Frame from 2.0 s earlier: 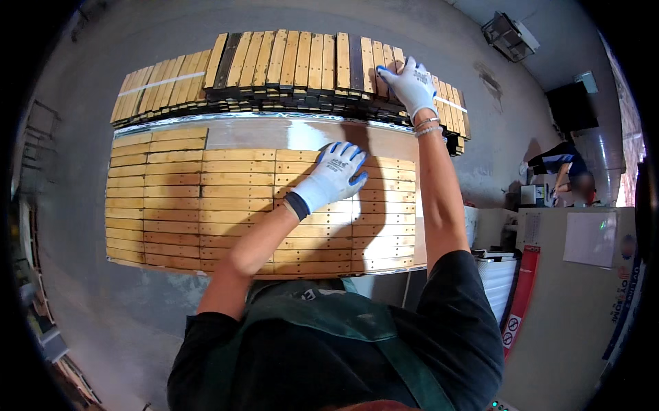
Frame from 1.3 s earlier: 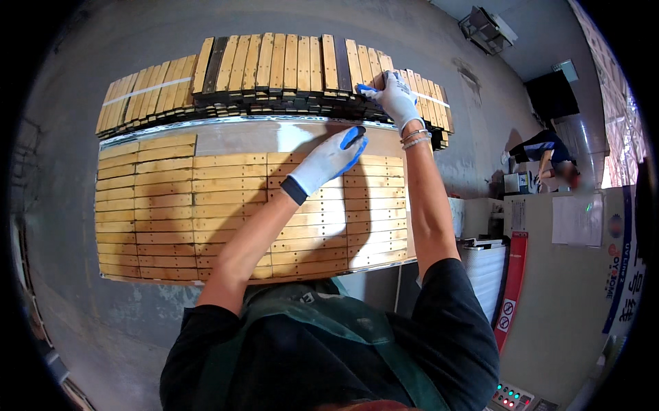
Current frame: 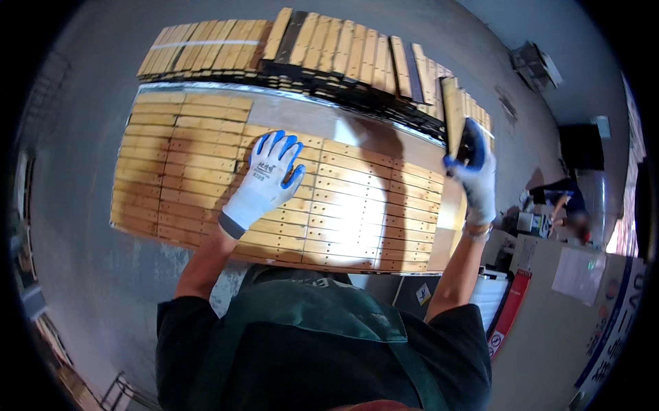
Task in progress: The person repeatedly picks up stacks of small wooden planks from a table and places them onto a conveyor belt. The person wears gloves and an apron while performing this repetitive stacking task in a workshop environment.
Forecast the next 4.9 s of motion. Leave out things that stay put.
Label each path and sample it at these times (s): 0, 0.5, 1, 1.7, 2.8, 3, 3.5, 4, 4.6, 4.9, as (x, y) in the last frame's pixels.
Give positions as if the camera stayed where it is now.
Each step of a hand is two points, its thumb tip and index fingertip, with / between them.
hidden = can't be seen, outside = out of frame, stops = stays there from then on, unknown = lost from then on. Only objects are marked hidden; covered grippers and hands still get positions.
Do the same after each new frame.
bunch of light wooden planks: (453, 115) (285, 107) (332, 111) (412, 143) (412, 143) (412, 143) (412, 143) hidden hidden hidden
bunch of light and black planks: (413, 71) (413, 71) (413, 71) (413, 71) (386, 185) (390, 187) (395, 196) (398, 191) (426, 150) (423, 157)
left hand: (298, 168)/(300, 145) (288, 159)/(287, 132) (296, 140)/(293, 108) (283, 136)/(276, 106) (361, 194)/(370, 163) (365, 208)/(374, 177) (374, 215)/(380, 184) (378, 212)/(382, 179) (375, 146)/(377, 121) (368, 147)/(372, 123)
right hand: (441, 154)/(458, 119) (316, 128)/(306, 94) (316, 107)/(314, 100) (378, 127)/(389, 109) (391, 200)/(401, 171) (399, 185)/(404, 167) (393, 168)/(392, 147) (376, 168)/(378, 138) (434, 169)/(442, 147) (439, 171)/(436, 157)

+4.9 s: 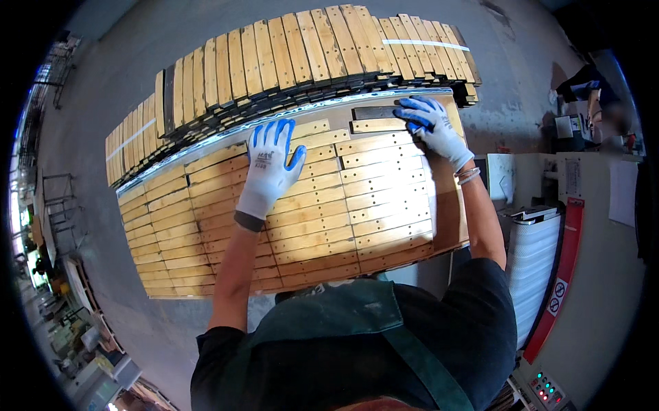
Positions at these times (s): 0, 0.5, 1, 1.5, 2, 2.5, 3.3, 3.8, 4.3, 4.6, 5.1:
large tray of wooden planks: (297, 200) (297, 200) (297, 200) (297, 200) (297, 200) (281, 183) (302, 193) (304, 205) (310, 199) (309, 186) (303, 196)
bunch of light and black planks: (379, 119) (356, 121) (372, 123) (363, 125) stops
left hand: (302, 148)/(293, 121) (301, 148)/(291, 122) (308, 148)/(299, 118) (316, 149)/(307, 118) (285, 167)/(271, 139) (119, 207)/(124, 209) (116, 197)/(125, 202) (110, 201)/(120, 199) (132, 190)/(140, 187) (132, 186)/(144, 182) (130, 183)/(144, 178)
right hand: (411, 125)/(398, 111) (366, 139)/(367, 108) (345, 142)/(350, 113) (382, 147)/(395, 111) (394, 136)/(402, 109) (466, 225)/(454, 227) (442, 253)/(437, 233) (433, 266)/(432, 247) (438, 266)/(438, 247) (442, 259)/(443, 239) (294, 293)/(292, 266)

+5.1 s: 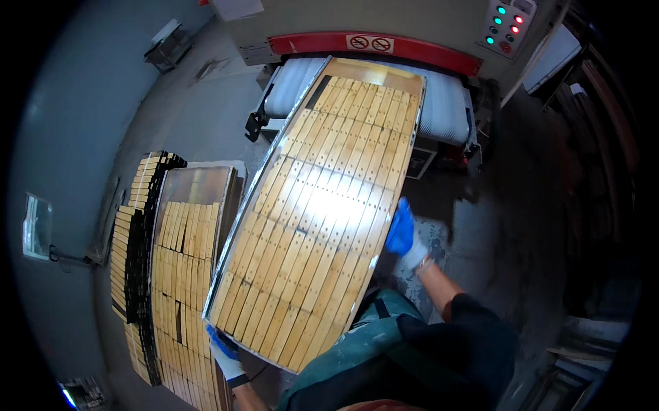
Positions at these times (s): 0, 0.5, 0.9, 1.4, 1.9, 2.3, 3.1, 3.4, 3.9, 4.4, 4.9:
large tray of wooden planks: (324, 200) (325, 224) (324, 210) (324, 220) (318, 218) (317, 220) (351, 192) (360, 191) (394, 191) (396, 170) (396, 170)
left hand: (207, 329)/(214, 319) (212, 332)/(229, 325) (218, 325)/(236, 317) (217, 324)/(233, 315) (213, 314)/(234, 306) (217, 314)/(234, 313) (183, 385)/(190, 373) (156, 387)/(159, 377) (113, 374)/(107, 375) (119, 380)/(113, 381) (110, 339)/(99, 332)
right hand: (400, 200)/(378, 197) (364, 332)/(347, 326) (369, 317)/(355, 309) (369, 315)/(356, 304) (351, 343)/(337, 331) (353, 344)/(335, 331) (377, 316)/(362, 304) (380, 315)/(370, 300) (407, 316)/(401, 298) (270, 315)/(278, 299) (115, 301)/(105, 285)

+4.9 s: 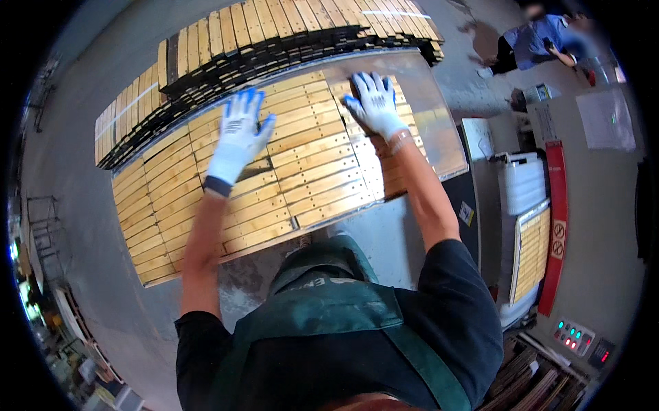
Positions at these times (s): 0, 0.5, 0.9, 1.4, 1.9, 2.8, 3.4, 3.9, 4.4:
small bunch of light wooden planks: (352, 12) (352, 12) (362, 12) (359, 12) (368, 7) (361, 77) (352, 72) (364, 70) (364, 70)
left hand: (272, 116)/(258, 91) (307, 102)/(292, 79) (307, 103)/(293, 78) (310, 103)/(293, 79) (311, 101)/(295, 77) (307, 102)/(292, 76) (307, 102)/(294, 76) (306, 101)/(293, 76) (313, 102)/(293, 79)
right hand: (349, 101)/(358, 77) (351, 114)/(359, 85) (365, 5)/(373, 8) (350, 9)/(358, 15) (362, 6)/(368, 12) (375, 84)/(368, 71) (360, 82)/(353, 66) (372, 90)/(378, 62) (394, 129)/(399, 99)

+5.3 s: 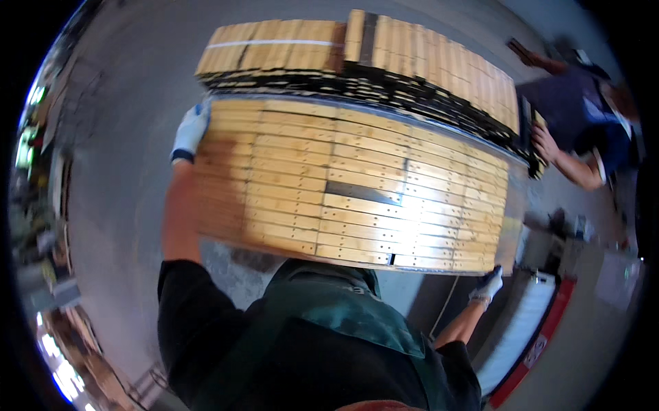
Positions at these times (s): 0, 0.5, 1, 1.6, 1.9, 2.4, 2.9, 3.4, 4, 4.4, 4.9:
large tray of wooden planks: (360, 187) (376, 200) (388, 198) (390, 201) (389, 194) (377, 196) (335, 186) (322, 177) (296, 173) (267, 162) (309, 189)
left hand: (212, 105)/(208, 108) (201, 115)/(200, 109) (202, 104)/(203, 112) (212, 107)/(213, 110) (215, 105)/(213, 109) (216, 122)/(219, 113) (225, 108)/(238, 117) (230, 123)/(240, 138) (243, 112)/(254, 129) (242, 120)/(252, 130) (211, 114)/(224, 121)
right hand: (499, 266)/(492, 262) (481, 282)/(477, 267) (476, 279)/(476, 267) (477, 283)/(477, 270) (478, 280)/(479, 267) (402, 283)/(398, 255) (257, 250)/(257, 234) (272, 266)/(273, 260) (271, 254)/(278, 244) (239, 253)/(253, 244) (253, 260)/(268, 253)

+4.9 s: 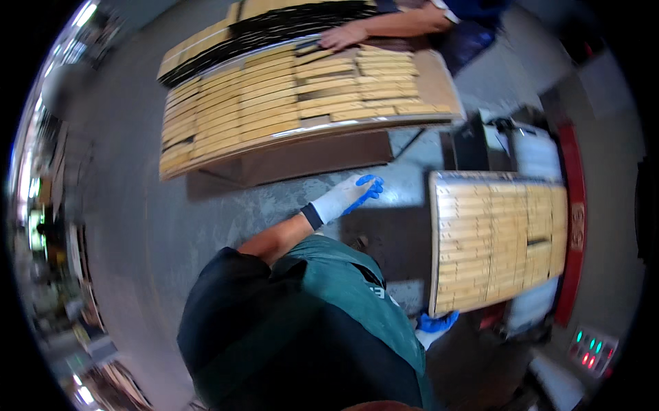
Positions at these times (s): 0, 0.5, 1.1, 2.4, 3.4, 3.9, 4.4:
large tray of wooden planks: (496, 241) (505, 239) (512, 255) (454, 74) stops
single light wooden plank: outside outside outside outside outside (221, 24) (257, 42)
left hand: (375, 182)/(381, 184) (206, 130)/(202, 123) (221, 66)/(210, 54) (213, 61)/(208, 45) outside (204, 14)/(205, 18) (223, 44)/(216, 31)
right hand: (457, 311)/(455, 299) (466, 313)/(463, 302) (476, 327)/(471, 314) (279, 98)/(278, 88) (214, 7)/outside (233, 14)/(243, 8) (248, 31)/(248, 20)

